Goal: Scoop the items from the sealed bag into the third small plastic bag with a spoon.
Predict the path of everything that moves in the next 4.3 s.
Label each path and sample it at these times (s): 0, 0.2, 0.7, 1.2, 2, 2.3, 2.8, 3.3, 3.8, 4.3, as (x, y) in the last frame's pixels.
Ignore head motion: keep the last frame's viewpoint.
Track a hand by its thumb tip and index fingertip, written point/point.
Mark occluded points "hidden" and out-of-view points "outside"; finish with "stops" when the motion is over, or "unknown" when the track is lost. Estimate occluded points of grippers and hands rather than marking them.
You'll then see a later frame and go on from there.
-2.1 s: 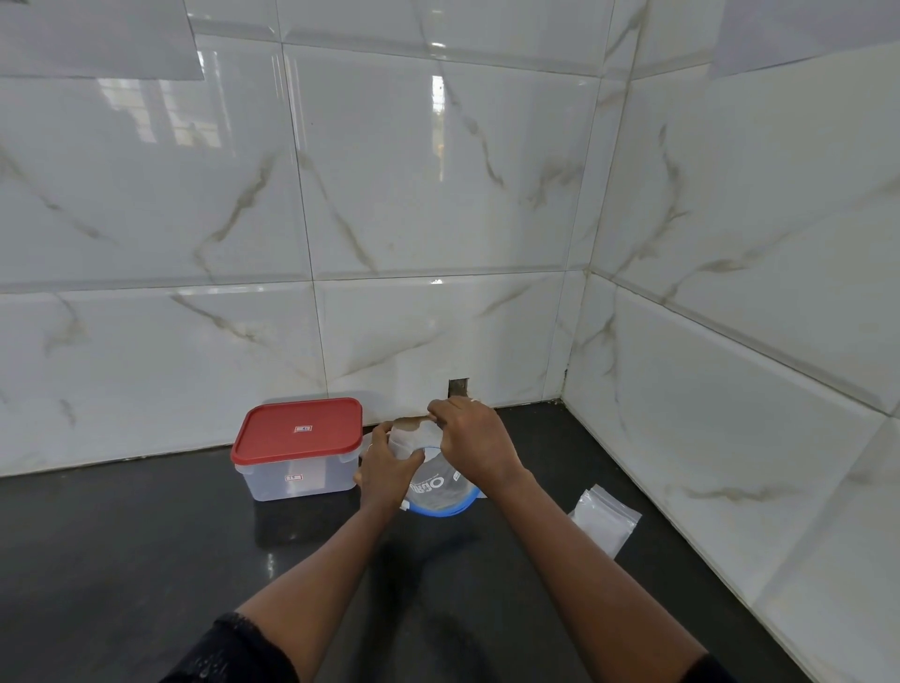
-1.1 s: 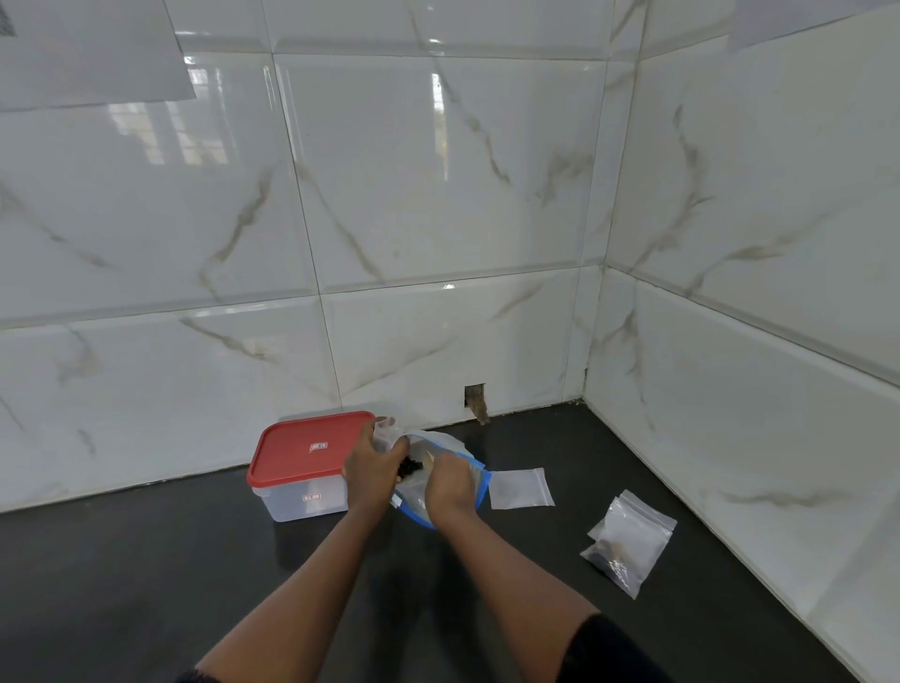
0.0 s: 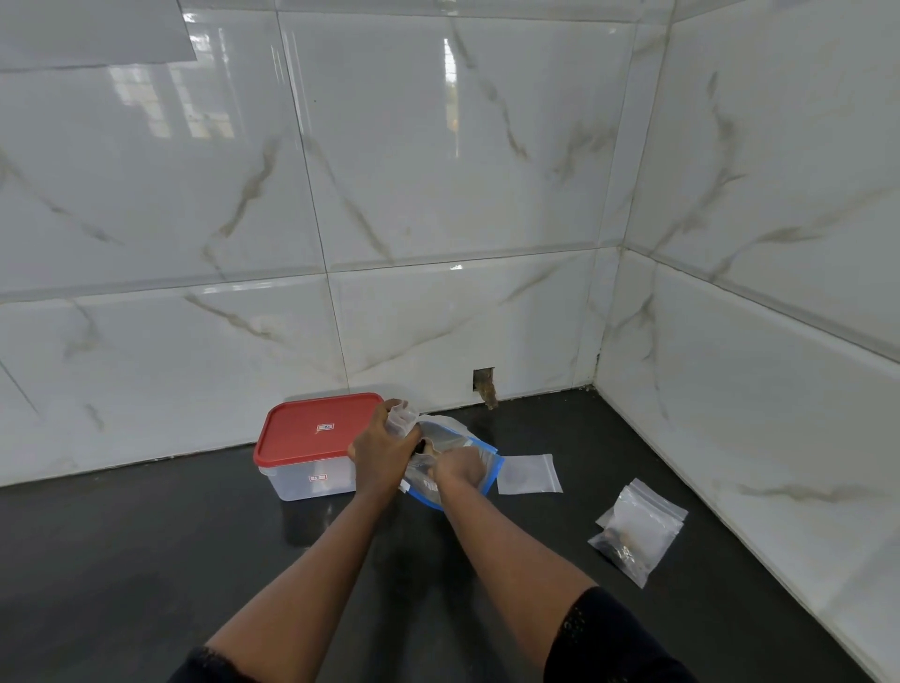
wooden spoon: (435, 452) (436, 454) (489, 454) (509, 416) (454, 418) (483, 413) (446, 455) (436, 449) (410, 455) (415, 453)
large clear bag with blue zipper: (447, 451) (451, 449) (467, 457) (474, 462) (468, 473) (466, 463) (437, 462) (433, 455) stops
small clear zip bag: (402, 421) (408, 419) (423, 420) (433, 431) (433, 437) (421, 423) (397, 422) (392, 421) (382, 419) (383, 420)
left hand: (419, 422)/(403, 401) (422, 417)/(405, 400) (442, 427)/(412, 400) (456, 439)/(422, 409) (453, 444)/(419, 416) (441, 427)/(412, 403) (418, 425)/(402, 401) (411, 427)/(398, 407) (401, 423)/(385, 413) (404, 424)/(389, 405)
right hand: (443, 449)/(448, 454) (451, 455)/(460, 456) (533, 444)/(519, 450) (555, 409)/(542, 413) (478, 407)/(465, 389) (527, 380)/(511, 378) (464, 456)/(457, 458) (457, 456)/(451, 456) (445, 450)/(436, 453) (448, 449)/(436, 452)

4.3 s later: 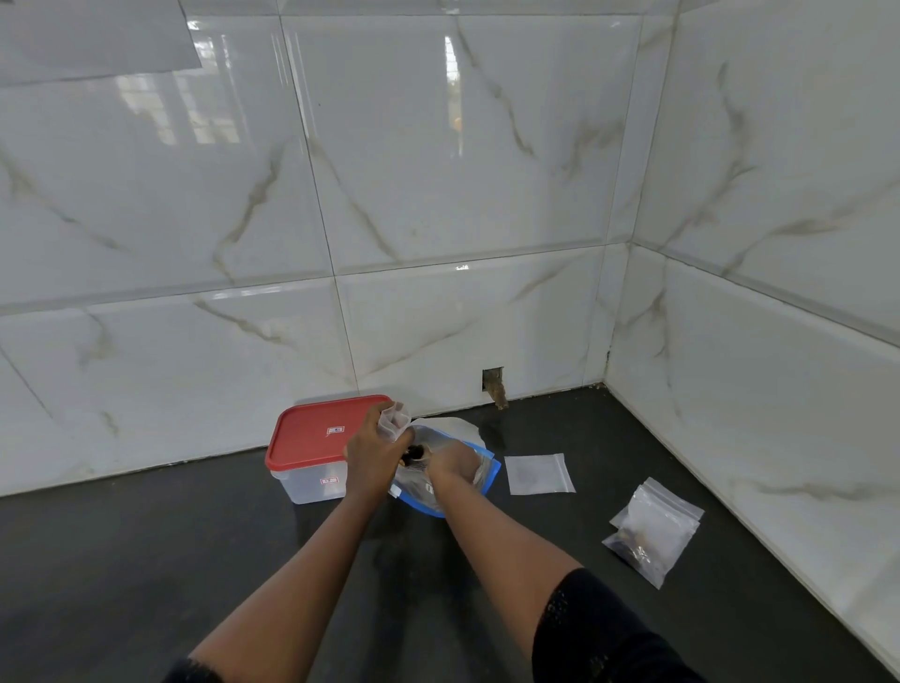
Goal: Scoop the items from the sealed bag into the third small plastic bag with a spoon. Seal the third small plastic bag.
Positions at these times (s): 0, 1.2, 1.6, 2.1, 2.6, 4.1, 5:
wooden spoon: (426, 455) (468, 479) (472, 469) (511, 458) (480, 424) (476, 499) (469, 513)
large clear bag with blue zipper: (443, 452) (464, 461) (465, 462) (476, 465) (479, 473) (471, 471) (453, 481)
small clear zip bag: (394, 423) (424, 431) (426, 431) (431, 435) (442, 446) (444, 457) (531, 482)
left hand: (415, 426)/(399, 408) (441, 435)/(421, 411) (446, 439)/(425, 411) (453, 440)/(421, 413) (465, 458)/(428, 422) (458, 472)/(445, 432) (513, 448)/(511, 426)
right hand: (459, 451)/(447, 454) (495, 469)/(500, 463) (497, 468)/(504, 462) (558, 444)/(544, 449) (518, 407)/(508, 411) (492, 508)/(488, 512) (549, 466)/(543, 465)

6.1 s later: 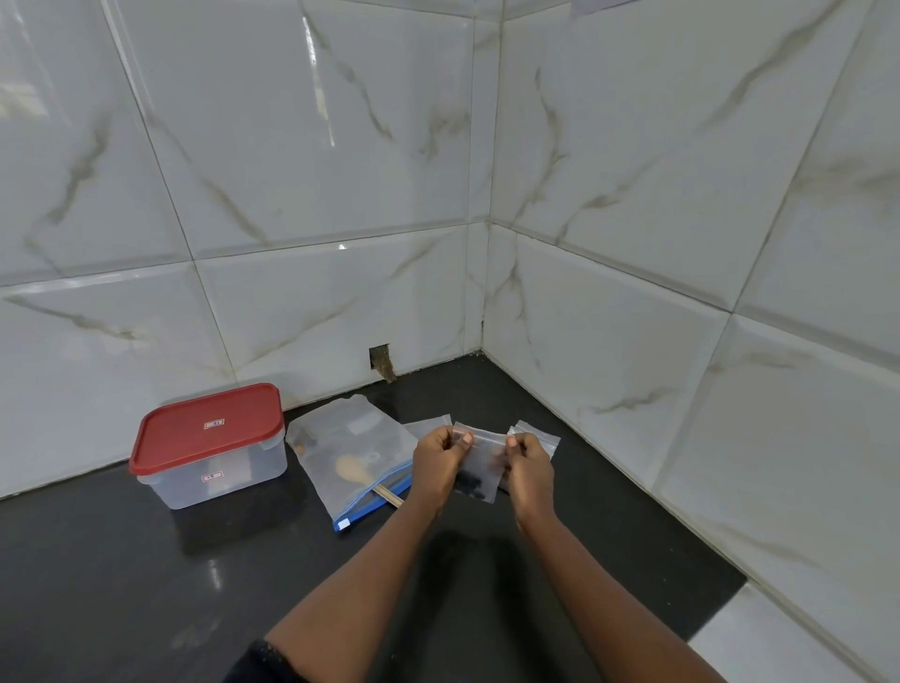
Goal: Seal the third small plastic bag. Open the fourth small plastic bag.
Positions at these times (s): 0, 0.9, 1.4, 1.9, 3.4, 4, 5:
small clear zip bag: (480, 463) (482, 486) (497, 486) (513, 476) (530, 470) stops
small clear zip bag: (427, 428) (427, 428) (427, 428) (427, 428) (429, 424) (439, 428) (466, 447)
left hand: (467, 434)/(471, 438) (482, 459)/(482, 457) (487, 460)/(492, 453) (499, 447)/(506, 444) (416, 431)/(419, 420) (441, 392)/(443, 408) (463, 426)/(473, 436)
right hand: (511, 439)/(500, 452) (492, 466)/(490, 468) (520, 475)/(516, 472) (535, 463)/(539, 462) (451, 434)/(455, 432) (447, 417)/(443, 411) (471, 442)/(481, 424)

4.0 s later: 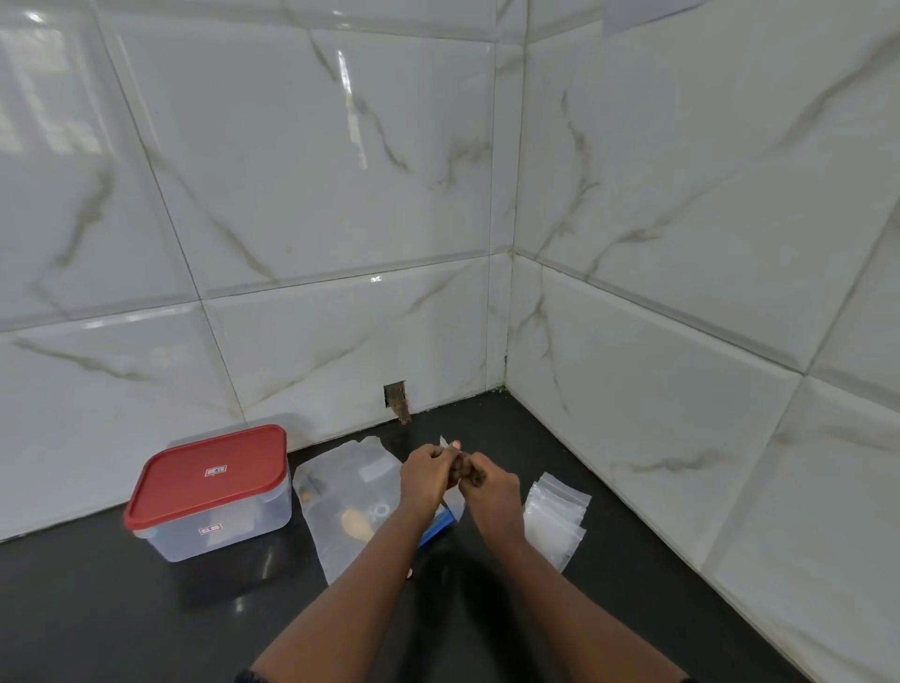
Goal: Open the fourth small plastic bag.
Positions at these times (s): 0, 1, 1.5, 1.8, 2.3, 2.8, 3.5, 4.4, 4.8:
wooden spoon: (363, 531) (363, 531) (363, 531) (363, 531) (363, 531) (363, 531) (363, 531) (363, 531) (396, 568)
large clear bag with blue zipper: (353, 500) (353, 500) (353, 500) (353, 500) (353, 500) (353, 500) (353, 500) (353, 500) (373, 495)
small clear zip bag: (453, 487) (478, 515) (462, 522) (462, 522) (455, 526) (449, 530) (429, 521) (404, 523) (385, 540)
left hand: (456, 443)/(459, 461) (478, 489)/(490, 501) (451, 496)/(468, 512) (450, 492)/(464, 510) (448, 486)/(456, 515) (435, 507)/(423, 526) (456, 552)/(441, 485) (424, 537)/(408, 500) (397, 556)/(384, 505)
right hand: (463, 472)/(459, 465) (487, 509)/(499, 488) (473, 510)/(480, 497) (465, 507)/(476, 498) (455, 507)/(460, 497) (458, 494)/(450, 493) (433, 516)/(426, 499) (419, 516)/(411, 509) (392, 566)/(416, 566)

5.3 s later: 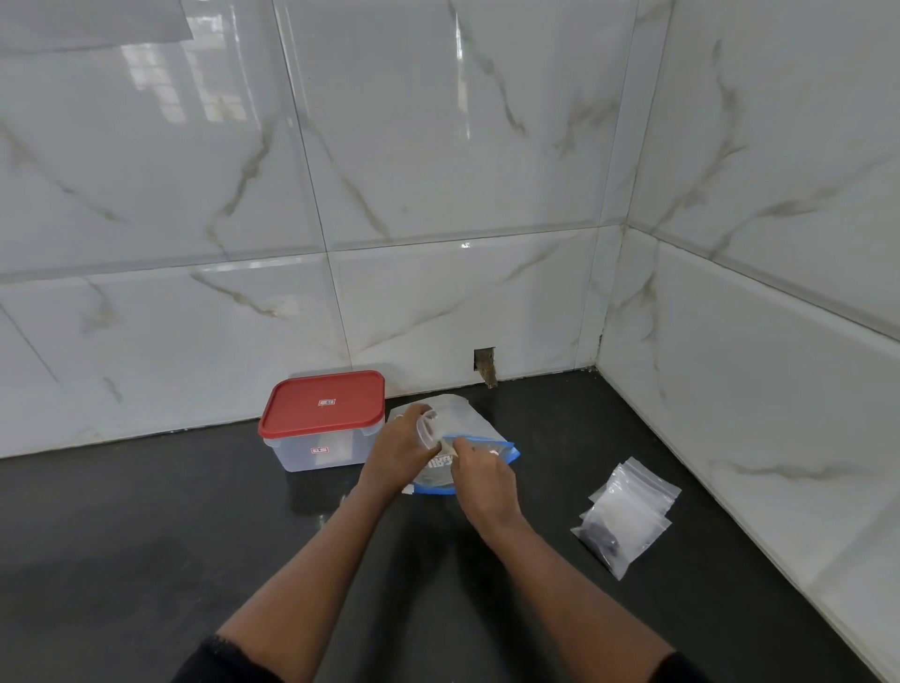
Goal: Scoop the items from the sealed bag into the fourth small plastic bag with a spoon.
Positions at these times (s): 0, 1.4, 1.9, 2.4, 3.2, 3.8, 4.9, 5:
wooden spoon: (449, 449) (389, 431) (396, 431) (407, 444) (428, 472) (453, 488) (348, 420) (358, 416)
large clear bag with blue zipper: (453, 439) (424, 437) (429, 438) (427, 442) (441, 443) (453, 444) (456, 453) (456, 452)
small clear zip bag: (427, 430) (389, 401) (391, 399) (393, 398) (405, 393) (415, 400) (431, 416) (429, 413)
left hand: (444, 441)/(432, 407) (405, 412)/(393, 381) (409, 411)/(395, 381) (409, 412)/(396, 381) (424, 407)/(409, 379) (443, 413)/(412, 380) (455, 427)/(428, 397) (455, 426)/(426, 396)
right hand: (449, 459)/(454, 438) (433, 431)/(428, 436) (433, 431)/(425, 437) (436, 434)/(435, 437) (463, 443)/(461, 440) (543, 432)/(528, 436) (491, 375)/(477, 372) (493, 373)/(480, 368)

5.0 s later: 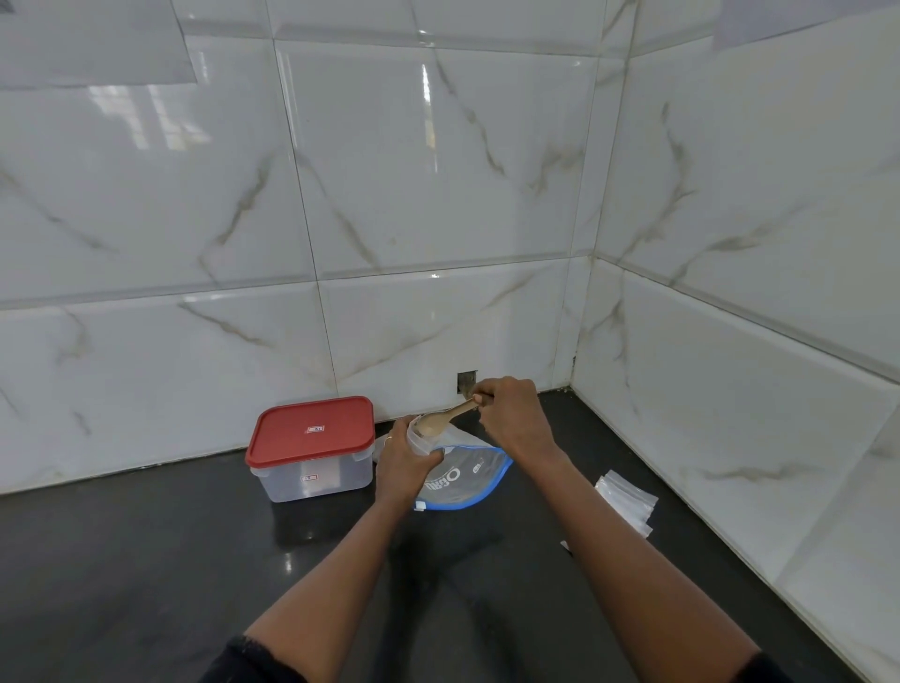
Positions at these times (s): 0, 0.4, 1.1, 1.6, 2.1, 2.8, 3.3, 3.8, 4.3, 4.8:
wooden spoon: (450, 414) (478, 423) (406, 463) (400, 460) (402, 463) (417, 469) (430, 463) (474, 463) (478, 409) (443, 417)
large clear bag with blue zipper: (457, 469) (446, 464) (429, 457) (424, 460) (428, 462) (441, 459) (439, 460) (450, 458) (454, 468) (453, 471)
small clear zip bag: (422, 435) (405, 423) (391, 418) (383, 419) (386, 419) (403, 423) (407, 426) (410, 421) (421, 435) (417, 436)
left hand: (448, 447)/(418, 419) (430, 433)/(404, 409) (406, 434)/(397, 407) (401, 431)/(390, 406) (402, 434)/(391, 406) (420, 436)/(403, 405) (426, 438)/(405, 410) (433, 433)/(406, 408) (446, 450)/(417, 420) (443, 451)/(412, 424)
right hand: (486, 393)/(472, 389) (521, 404)/(515, 417) (436, 452)/(438, 449) (424, 454)/(426, 459) (436, 456)/(432, 459) (455, 453)/(453, 452) (458, 459)/(467, 452) (518, 450)/(506, 454) (525, 405)/(520, 412) (477, 399)/(462, 393)

